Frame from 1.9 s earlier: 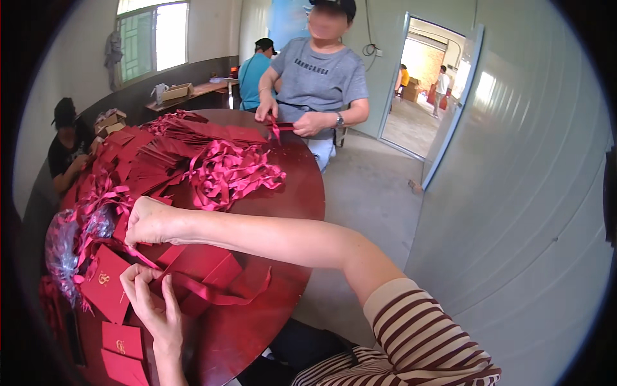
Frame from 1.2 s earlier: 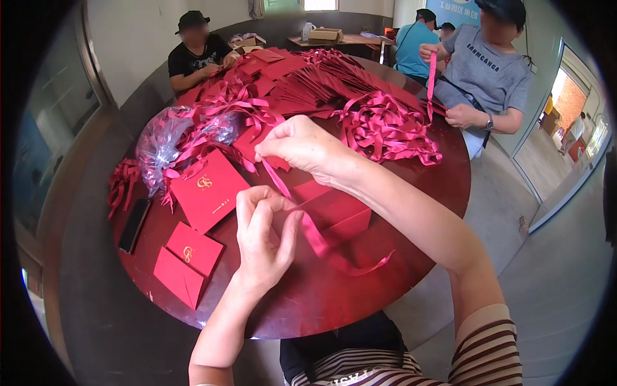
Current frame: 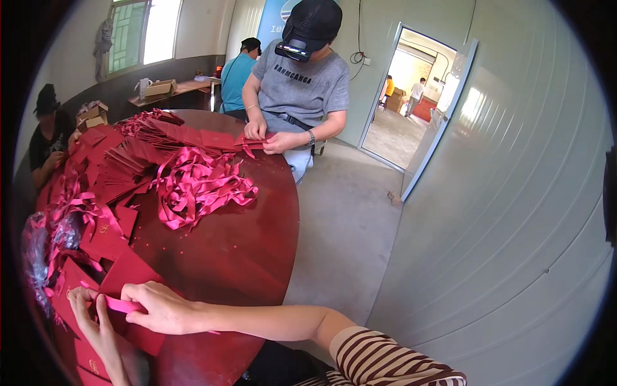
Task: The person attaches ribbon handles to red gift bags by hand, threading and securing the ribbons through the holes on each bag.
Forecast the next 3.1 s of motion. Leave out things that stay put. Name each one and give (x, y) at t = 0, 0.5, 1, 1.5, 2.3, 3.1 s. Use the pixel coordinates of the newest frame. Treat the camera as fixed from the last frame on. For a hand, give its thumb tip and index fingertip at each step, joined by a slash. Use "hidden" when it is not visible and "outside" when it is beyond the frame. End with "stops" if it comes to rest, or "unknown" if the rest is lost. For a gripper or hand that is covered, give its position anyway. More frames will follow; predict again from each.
red paper gift bag with gold logo: (138, 292) (147, 304) (152, 305) (140, 297) (139, 294) (136, 298)
pink satin ribbon: (121, 305) (141, 279) (136, 267) (136, 297) (157, 305) (163, 314)
left hand: (96, 297)/(93, 300) (108, 298)/(104, 300) (118, 284)/(116, 278) (116, 269)/(111, 259) (118, 261)/(123, 252) (120, 267)/(120, 256)
right hand: (134, 317)/(133, 302) (169, 259)/(168, 256) (143, 242)/(140, 236) (137, 262)/(136, 256) (142, 258)/(141, 250) (141, 263)/(140, 261)

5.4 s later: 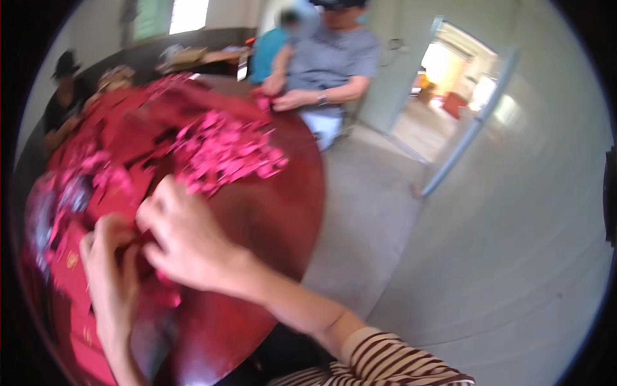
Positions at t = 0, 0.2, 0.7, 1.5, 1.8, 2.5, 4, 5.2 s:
red paper gift bag with gold logo: (154, 280) (165, 275) (156, 267) (159, 260) (157, 256) (166, 250) (159, 253) (153, 270)
pink satin ribbon: (169, 291) (181, 272) (186, 269) (171, 250) (163, 244) (155, 192) (164, 193) (152, 251)
left hand: (127, 251)/(124, 223) (147, 249)/(141, 231) (147, 249)/(133, 228) (146, 244)/(139, 233) (147, 247)/(138, 235) (158, 248)/(143, 233) (153, 242)/(143, 230) (109, 212)/(99, 224)
right hand: (152, 241)/(152, 219) (162, 235)/(164, 223) (164, 225)/(165, 221) (148, 160)/(143, 163) (147, 198)/(140, 205) (149, 200)/(144, 201) (152, 212)/(143, 206) (150, 210)/(151, 208)

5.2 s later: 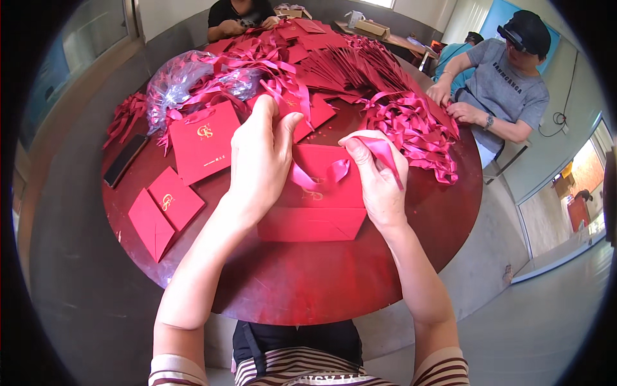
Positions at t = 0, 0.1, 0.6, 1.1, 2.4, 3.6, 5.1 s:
red paper gift bag with gold logo: (310, 196) (312, 196) (318, 201) (329, 195) (336, 207) (333, 198) (286, 164)
pink satin ribbon: (323, 179) (326, 180) (325, 183) (333, 186) (338, 187) (338, 162) (289, 137)
left hand: (295, 118)/(276, 121) (295, 119)/(278, 124) (301, 122)/(285, 127) (309, 124)/(295, 126) (316, 161)/(324, 156) (308, 160)/(313, 159) (257, 149)/(264, 140)
right hand: (351, 143)/(347, 142) (350, 145)/(348, 143) (359, 139)/(352, 141) (389, 123)/(376, 131) (332, 141)/(340, 147) (364, 113)/(368, 112) (325, 131)/(330, 133)

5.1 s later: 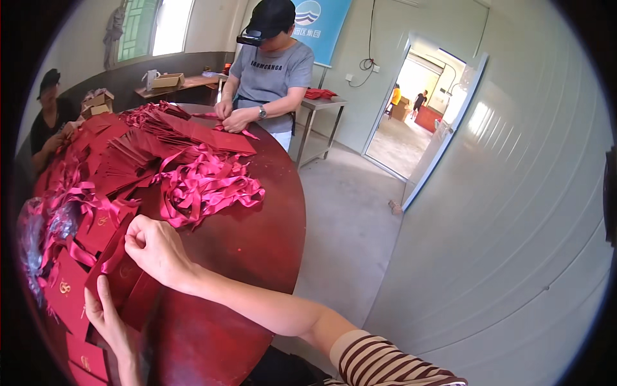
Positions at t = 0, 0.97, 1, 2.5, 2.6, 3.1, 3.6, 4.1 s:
red paper gift bag with gold logo: (125, 280) (141, 281) (140, 283) (160, 297) (162, 300) (167, 299) (180, 312) (181, 314)
pink satin ribbon: (111, 259) (126, 254) (126, 256) (125, 260) (131, 269) (130, 251) (163, 256) (170, 261)
left hand: (100, 282)/(101, 271) (104, 267)/(107, 260) (104, 268)/(108, 261) (150, 291)/(142, 278) (154, 294)/(146, 281) (151, 291)/(149, 283) (153, 284)/(156, 278) (153, 283)/(156, 280)
right hand: (131, 237)/(135, 235) (132, 232)/(132, 228) (132, 234)/(132, 230) (134, 266)/(127, 256) (133, 277)/(118, 266) (123, 219)/(120, 250) (147, 202)/(140, 213) (153, 212)/(149, 224)

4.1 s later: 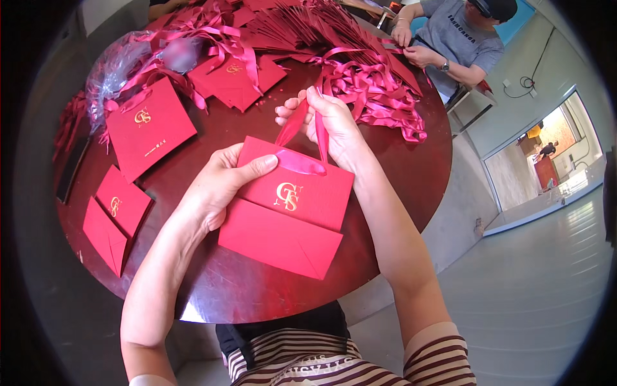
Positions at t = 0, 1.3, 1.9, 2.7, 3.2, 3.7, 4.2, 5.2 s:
red paper gift bag with gold logo: (287, 207) (251, 143) (210, 176) (277, 180) (274, 181) (267, 184) (265, 189) (261, 192)
pink satin ribbon: (302, 145) (252, 91) (265, 116) (249, 127) (247, 126) (240, 127) (233, 136) (273, 130)
left hand: (278, 158)/(278, 156) (225, 124)/(250, 126) (257, 157)/(279, 171) (253, 135)/(258, 129) (252, 141)/(244, 140) (243, 134)/(235, 135) (241, 141)/(226, 147) (237, 127)/(251, 137)
right hand: (312, 87)/(301, 96) (320, 85)/(261, 101) (260, 132)/(262, 143) (291, 118)/(288, 122) (286, 124)/(288, 128) (281, 125)/(280, 124) (279, 131)/(277, 127) (289, 116)/(295, 112)

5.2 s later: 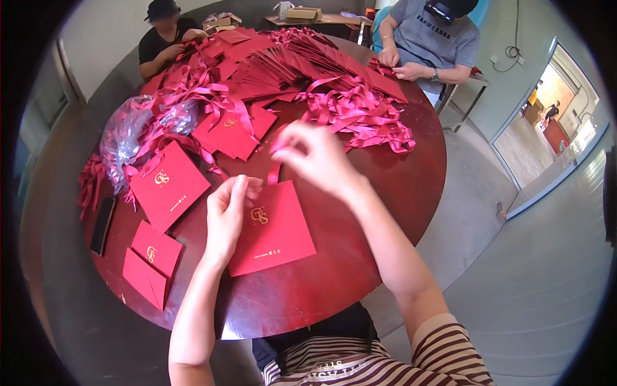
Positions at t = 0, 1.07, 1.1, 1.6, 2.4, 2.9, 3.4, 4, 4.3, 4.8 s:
red paper gift bag with gold logo: (269, 228) (269, 228) (269, 228) (269, 228) (275, 230) (252, 218) (249, 212) (269, 220) (267, 223) (262, 228)
pink satin ribbon: (275, 170) (277, 169) (277, 169) (277, 169) (260, 163) (245, 157) (232, 167) (248, 171) stops
pink satin ribbon: hidden (296, 137) (297, 137) (432, 133) (336, 229) (306, 230) (330, 236) (322, 233) (309, 173) (306, 170)
left hand: (242, 176)/(256, 181) (182, 169)/(197, 152) (198, 162)/(212, 148) (237, 190)/(239, 181) (250, 197)/(243, 185) (238, 201)/(230, 186) (220, 204)/(223, 189) (234, 196)/(242, 188) unknown
right hand: (283, 157)/(288, 153) (377, 122)/(373, 116) (398, 120)/(395, 114) (505, 94)/(495, 82) (272, 189)/(273, 187) (285, 206)/(278, 198) (279, 193)/(278, 185) (282, 181)/(277, 175) (267, 201)/(264, 193) (265, 202)/(265, 194)

